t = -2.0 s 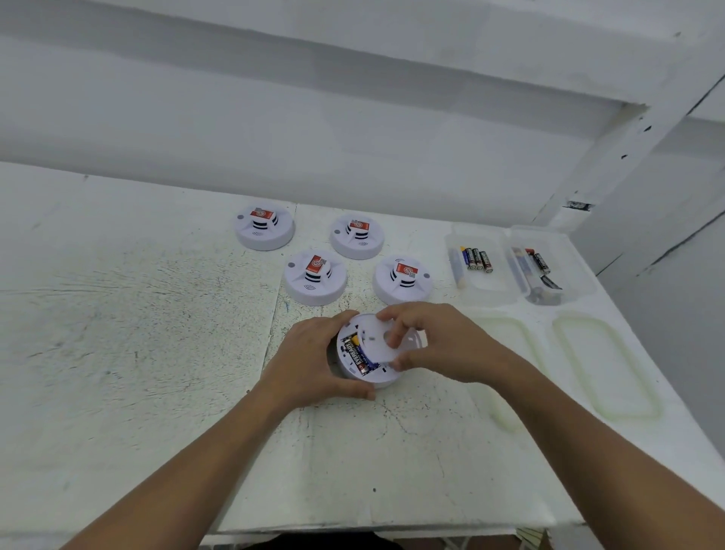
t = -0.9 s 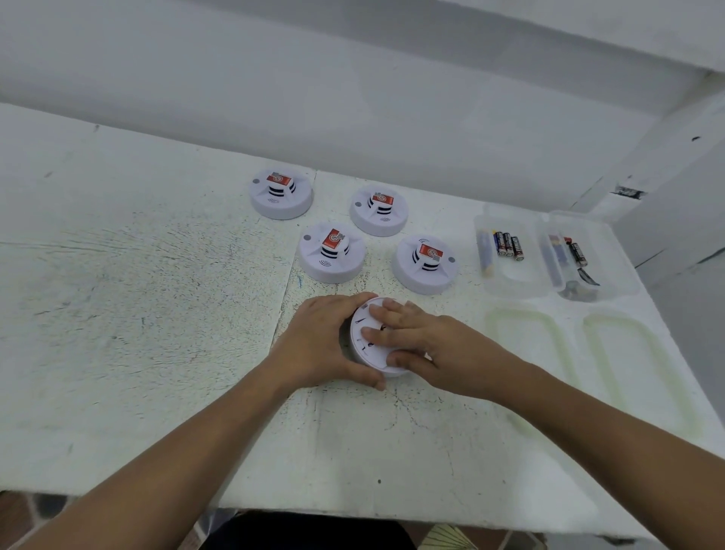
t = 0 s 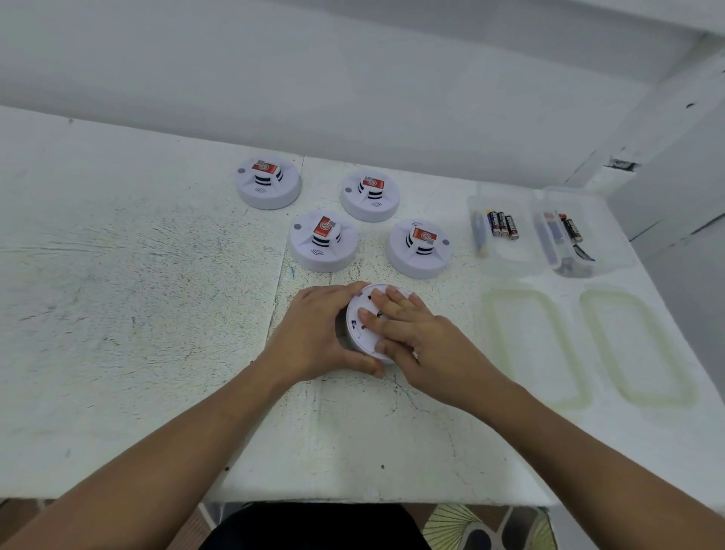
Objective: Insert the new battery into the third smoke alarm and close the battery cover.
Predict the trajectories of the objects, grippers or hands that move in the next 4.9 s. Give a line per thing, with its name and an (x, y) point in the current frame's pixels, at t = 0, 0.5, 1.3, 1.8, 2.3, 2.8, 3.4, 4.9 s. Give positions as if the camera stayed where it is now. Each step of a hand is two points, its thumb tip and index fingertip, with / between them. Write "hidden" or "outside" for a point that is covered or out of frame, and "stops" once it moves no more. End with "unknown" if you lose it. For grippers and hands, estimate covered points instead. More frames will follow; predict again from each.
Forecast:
round white smoke alarm: (377, 323) (383, 325) (373, 302) stops
left hand: (392, 374)/(382, 291) (392, 363)/(387, 301) (344, 306)/(347, 297) (343, 310)/(346, 298) (340, 308)/(344, 297) (339, 309)/(341, 299) (339, 309)/(341, 299) (341, 316)/(344, 300)
right hand: (378, 338)/(357, 309) (406, 359)/(379, 314) (397, 303)/(386, 288) (394, 306)/(384, 292) (395, 306)/(386, 294) stops

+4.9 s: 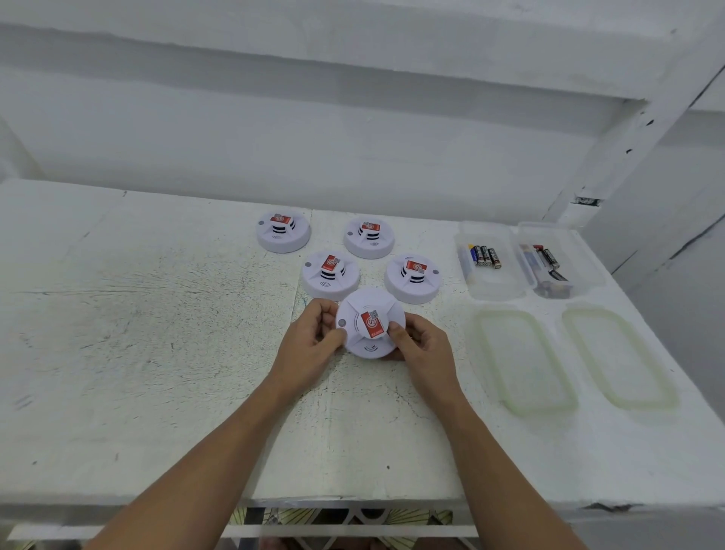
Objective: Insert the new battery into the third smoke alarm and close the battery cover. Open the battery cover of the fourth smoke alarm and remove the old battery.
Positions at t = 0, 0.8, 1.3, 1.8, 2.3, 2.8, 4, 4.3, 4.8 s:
round white smoke alarm: (370, 322) (370, 322) (370, 322) (370, 323) (370, 323) (370, 323) (259, 281) (215, 269) (225, 273)
left hand: (346, 331)/(348, 318) (349, 332)/(350, 313) (348, 333)/(347, 315) (348, 334)/(349, 315) (348, 334)/(349, 315) (348, 335)/(349, 315) (233, 277)/(235, 258) (189, 260)/(196, 247) (199, 253)/(203, 251)
right hand: (392, 323)/(382, 317) (391, 323)/(383, 315) (392, 324)/(384, 316) (391, 323)/(384, 315) (392, 323)/(385, 314) (391, 323)/(384, 314) (274, 286)/(282, 267) (226, 271)/(236, 252) (236, 267)/(243, 276)

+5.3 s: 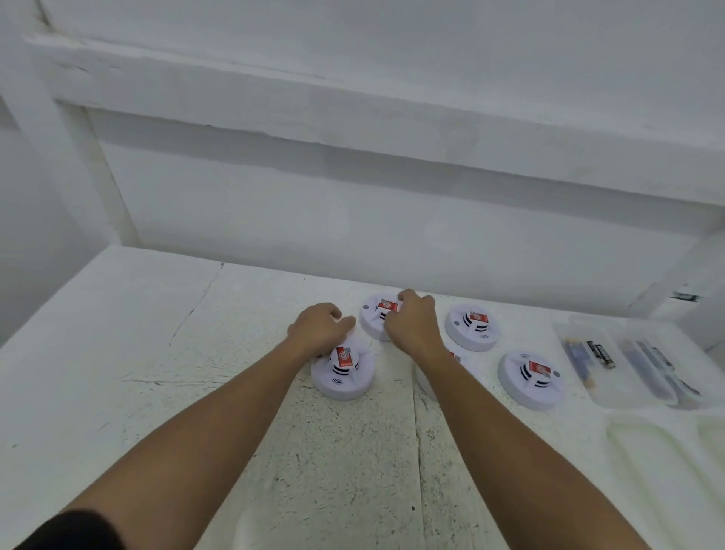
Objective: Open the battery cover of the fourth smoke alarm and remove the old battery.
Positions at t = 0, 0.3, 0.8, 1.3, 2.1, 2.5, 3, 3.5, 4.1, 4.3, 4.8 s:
round white smoke alarm: (384, 316) (385, 315) (425, 310) (504, 426) (505, 459) (503, 459) (503, 460) (506, 457) (504, 459) stops
white plastic battery cover: hidden hidden hidden hidden (553, 472) (548, 472) (546, 471) (597, 433) (590, 466) (602, 470) (639, 483)
left hand: (353, 315)/(339, 314) (370, 309)/(368, 315) (406, 284)/(397, 299) (492, 430)/(489, 415) outside/(502, 413) (563, 526)/(507, 414) (555, 527)/(510, 421) (559, 523)/(505, 415) unknown
right hand: (396, 313)/(397, 306) (406, 320)/(403, 320) (460, 297)/(455, 310) (538, 428)/(561, 437) (542, 487)/(527, 471) (538, 471)/(512, 442) (535, 476)/(526, 467) (564, 437)/(571, 415) (565, 448)/(562, 435) (540, 430)/(533, 432) (508, 442)/(501, 437)

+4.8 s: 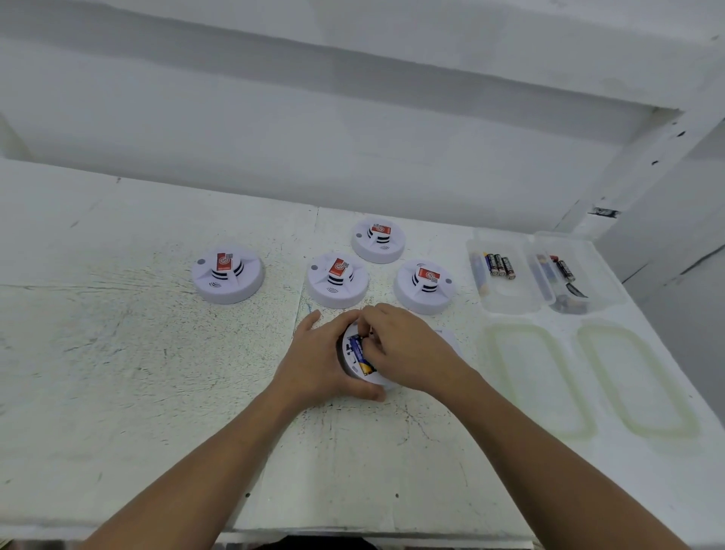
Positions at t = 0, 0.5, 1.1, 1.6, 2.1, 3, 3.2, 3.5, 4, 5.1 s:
green battery: hidden hidden (404, 300) (505, 284) (497, 283) hidden hidden hidden hidden hidden
blue and yellow battery: (361, 356) (362, 357) (359, 355) hidden hidden (361, 355) (360, 355) (360, 355) (359, 354) (462, 254)
right hand: (366, 332)/(363, 329) (360, 331)/(367, 330) (399, 290)/(409, 283) (494, 277)/(511, 272) (502, 273)/(503, 270) (376, 352)/(364, 349) (373, 361)/(364, 358) (370, 357)/(371, 364) (374, 358)/(376, 360) (473, 262)/(465, 252)

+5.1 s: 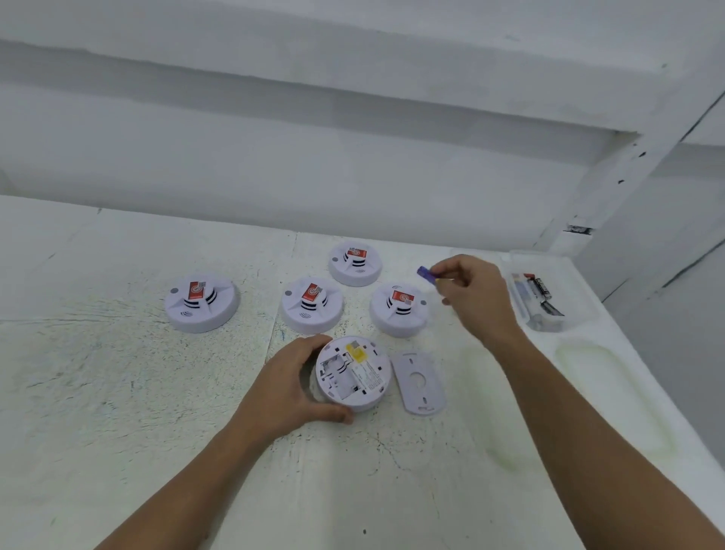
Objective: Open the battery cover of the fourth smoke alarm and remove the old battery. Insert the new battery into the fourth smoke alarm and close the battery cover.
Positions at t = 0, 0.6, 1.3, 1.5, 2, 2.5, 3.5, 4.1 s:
blue and yellow battery: (431, 277) (453, 290) (474, 303) stops
black and silver battery: hidden hidden hidden hidden hidden (551, 268) (349, 357) (339, 383)
left hand: (358, 423)/(345, 345) (367, 419)/(352, 340) (369, 420)/(352, 343) (371, 420)/(353, 343) (373, 422)/(356, 345) (372, 422)/(355, 345) (358, 420)/(347, 344) (345, 407)/(342, 339)
right hand: (442, 284)/(431, 275) (488, 300)/(481, 302) (560, 271)/(547, 274) (564, 284)/(565, 286) (550, 295)/(551, 297) (556, 256)/(554, 257) (349, 360)/(344, 355) (348, 386)/(339, 379)

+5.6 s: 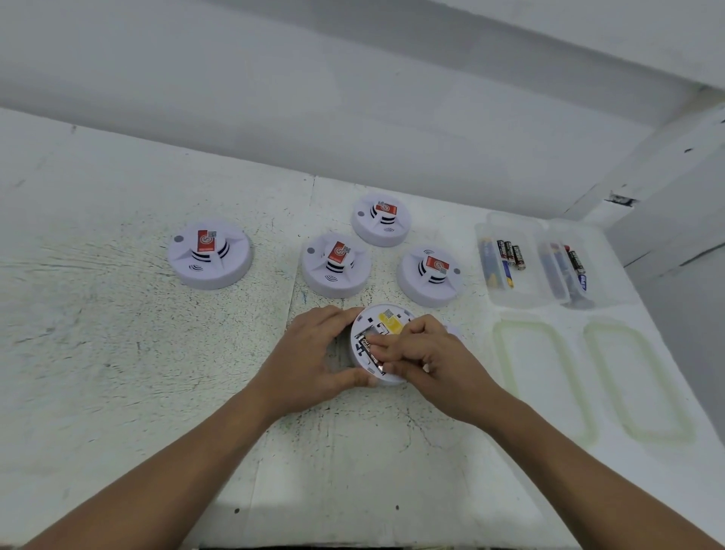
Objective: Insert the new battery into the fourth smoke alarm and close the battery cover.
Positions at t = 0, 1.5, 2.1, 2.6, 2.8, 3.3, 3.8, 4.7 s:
round white smoke alarm: (383, 344) (401, 348) (405, 349) (400, 347) (400, 349) (397, 348) (390, 346) (389, 345)
black and silver battery: (372, 355) (386, 358) (387, 357) (383, 355) (383, 355) (380, 357) stops
black and silver battery: hidden hidden hidden (611, 239) (624, 211) (406, 311) (390, 342) (386, 347)
left hand: (384, 377)/(369, 310) (401, 387)/(394, 316) (404, 388)/(393, 317) (402, 386)/(385, 315) (399, 386)/(387, 316) (396, 384)/(387, 315) (393, 381)/(376, 312) (403, 380)/(369, 309)
right hand: (381, 362)/(369, 354) (606, 235)/(592, 236) (591, 275)/(597, 278) (613, 252)/(607, 236) (617, 217)/(624, 196) (397, 317)/(400, 294) (384, 342)/(389, 329) (377, 348)/(377, 334)

